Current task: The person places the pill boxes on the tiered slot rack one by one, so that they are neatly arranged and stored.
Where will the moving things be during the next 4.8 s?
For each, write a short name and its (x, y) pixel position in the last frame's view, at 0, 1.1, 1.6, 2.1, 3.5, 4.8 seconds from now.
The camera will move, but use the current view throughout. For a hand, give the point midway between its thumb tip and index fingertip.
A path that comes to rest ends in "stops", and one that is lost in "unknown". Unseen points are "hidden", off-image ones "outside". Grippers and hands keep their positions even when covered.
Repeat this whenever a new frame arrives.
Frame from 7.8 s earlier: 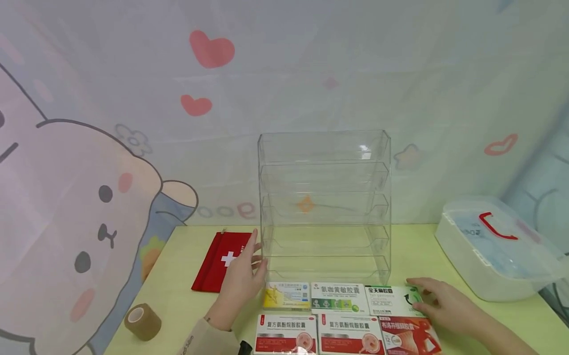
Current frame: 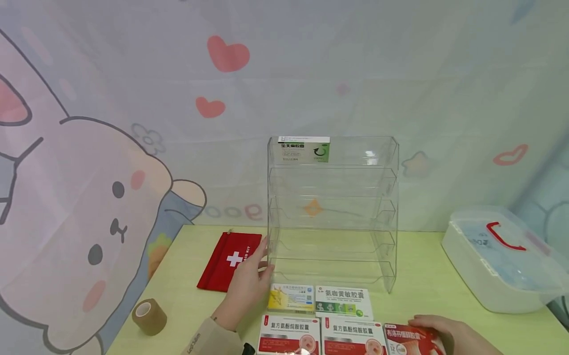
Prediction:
red pill box: (413, 340) (417, 335) (413, 294) (396, 263) (374, 132) (369, 143)
right hand: (407, 328) (411, 312) (408, 280) (393, 254) (377, 130) (366, 138)

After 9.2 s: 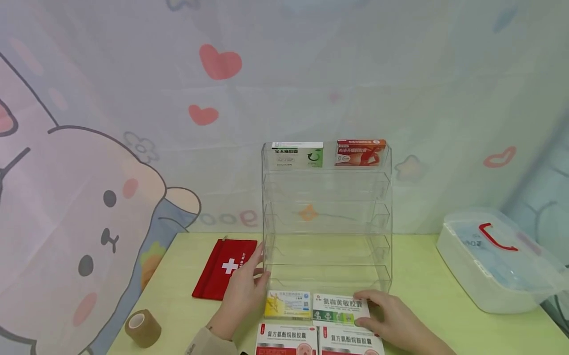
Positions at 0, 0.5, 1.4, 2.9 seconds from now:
white pill box with green picture strip: (340, 310) (343, 310) (343, 272) (311, 172)
right hand: (347, 301) (351, 296) (356, 265) (323, 175)

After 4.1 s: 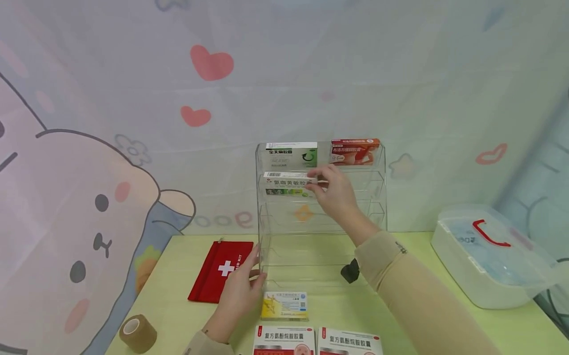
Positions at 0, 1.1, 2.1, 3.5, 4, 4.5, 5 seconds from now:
right hand: (303, 182) (318, 196) (329, 265) (348, 333) (349, 331) (353, 323) (360, 314)

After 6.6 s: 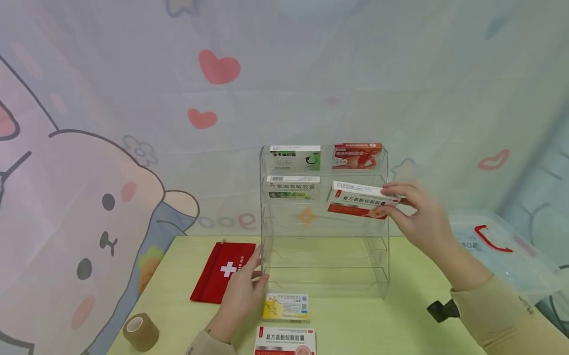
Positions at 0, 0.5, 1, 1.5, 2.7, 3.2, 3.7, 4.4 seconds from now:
white and red pill box: (361, 200) (358, 168) (355, 174) (353, 182) (349, 187) stops
right hand: (373, 201) (367, 169) (362, 173) (359, 178) (356, 185) (341, 211) (312, 261) (296, 295)

